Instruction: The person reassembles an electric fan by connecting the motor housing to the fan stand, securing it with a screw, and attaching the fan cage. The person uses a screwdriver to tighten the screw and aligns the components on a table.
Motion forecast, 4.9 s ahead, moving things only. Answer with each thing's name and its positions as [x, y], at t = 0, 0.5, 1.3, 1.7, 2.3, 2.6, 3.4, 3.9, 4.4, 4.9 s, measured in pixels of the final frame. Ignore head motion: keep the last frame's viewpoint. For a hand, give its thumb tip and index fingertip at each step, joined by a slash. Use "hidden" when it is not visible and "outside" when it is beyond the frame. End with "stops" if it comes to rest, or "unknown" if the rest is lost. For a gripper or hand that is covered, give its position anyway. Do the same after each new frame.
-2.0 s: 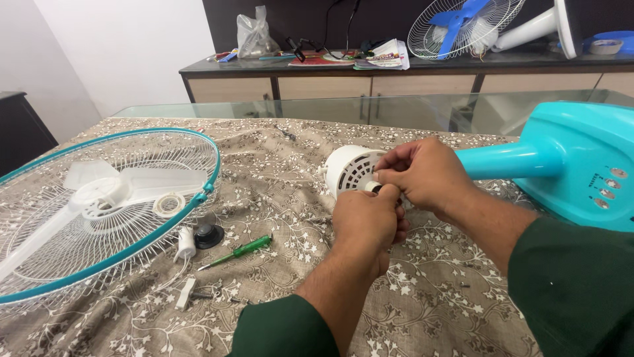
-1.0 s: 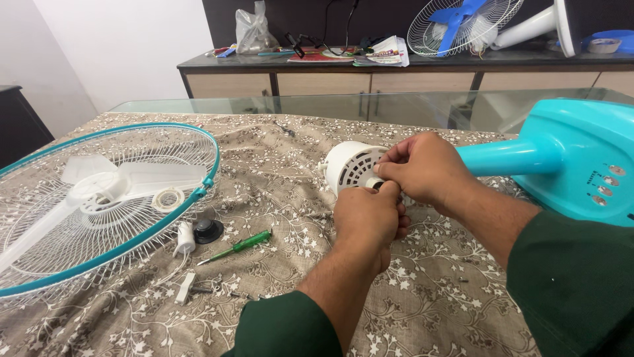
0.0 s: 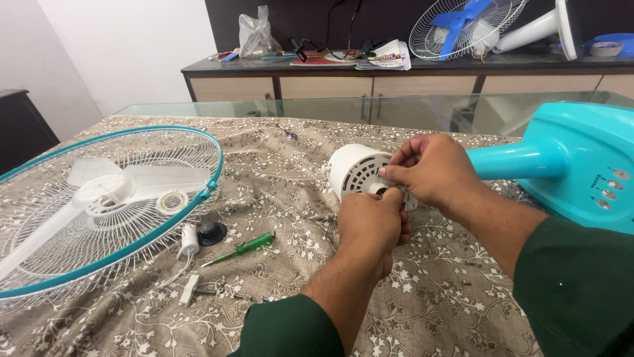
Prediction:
teal fan stand with white motor housing: [515, 161] [515, 161] [517, 160] [516, 162] [509, 163] [486, 163] [476, 162] [516, 167] [537, 169] [536, 163]
green screwdriver: [243, 249] [243, 249] [243, 249] [243, 249] [243, 249] [243, 249] [253, 268] [304, 295] [386, 339] [449, 192]
right hand: [381, 173]/[392, 171] [383, 178]/[394, 173] [380, 175]/[388, 176] [389, 177]/[393, 178] [386, 328]/[365, 304] [290, 318]/[265, 272] [276, 304]/[269, 284] [335, 249]/[319, 239] [423, 335]/[400, 324] [457, 203]/[446, 195]

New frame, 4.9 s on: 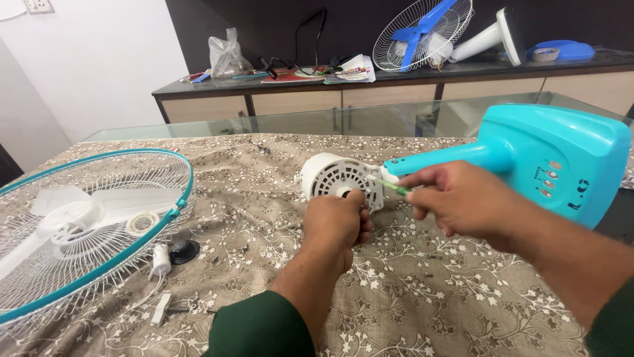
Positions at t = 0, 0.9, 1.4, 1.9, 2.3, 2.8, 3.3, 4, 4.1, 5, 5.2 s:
green screwdriver: [398, 189] [368, 189] [362, 186] [364, 189] [373, 198] [371, 194] [367, 196] [370, 194] stops
left hand: [362, 194]/[365, 207] [366, 197]/[368, 211] [367, 198]/[369, 212] [369, 199]/[369, 216] [372, 204]/[372, 219] [374, 206]/[371, 221] [375, 209]/[372, 225] stops
right hand: [407, 199]/[400, 193] [374, 193]/[380, 183] [373, 191]/[382, 188] [369, 189]/[379, 201] [378, 186]/[382, 211] [377, 185]/[386, 207] [375, 197]/[382, 207] [379, 198]/[383, 197] [380, 199]/[387, 197] [387, 199]/[378, 187] [389, 199]/[378, 187]

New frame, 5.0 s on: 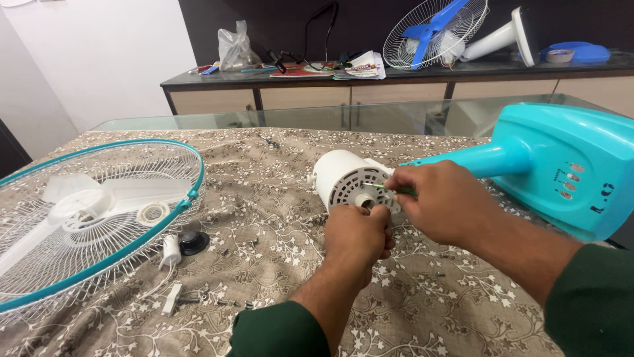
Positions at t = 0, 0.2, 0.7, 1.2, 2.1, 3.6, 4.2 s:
teal fan stand with white motor housing: [483, 161] [481, 160] [484, 162] [487, 161] [480, 159] [479, 141] [513, 180]
green screwdriver: [390, 187] [388, 190] [384, 192] [380, 193] [423, 174] [444, 202] hidden
left hand: [387, 209]/[385, 227] [386, 210]/[385, 226] [387, 210]/[385, 227] [388, 209]/[387, 229] [375, 188]/[380, 206] [364, 132]/[363, 131] [377, 156]/[375, 154]
right hand: [400, 198]/[391, 186] [402, 199]/[391, 186] [401, 200]/[390, 191] [386, 195]/[388, 203] [413, 181]/[411, 199] [422, 211]/[430, 223] [456, 244]/[467, 238]

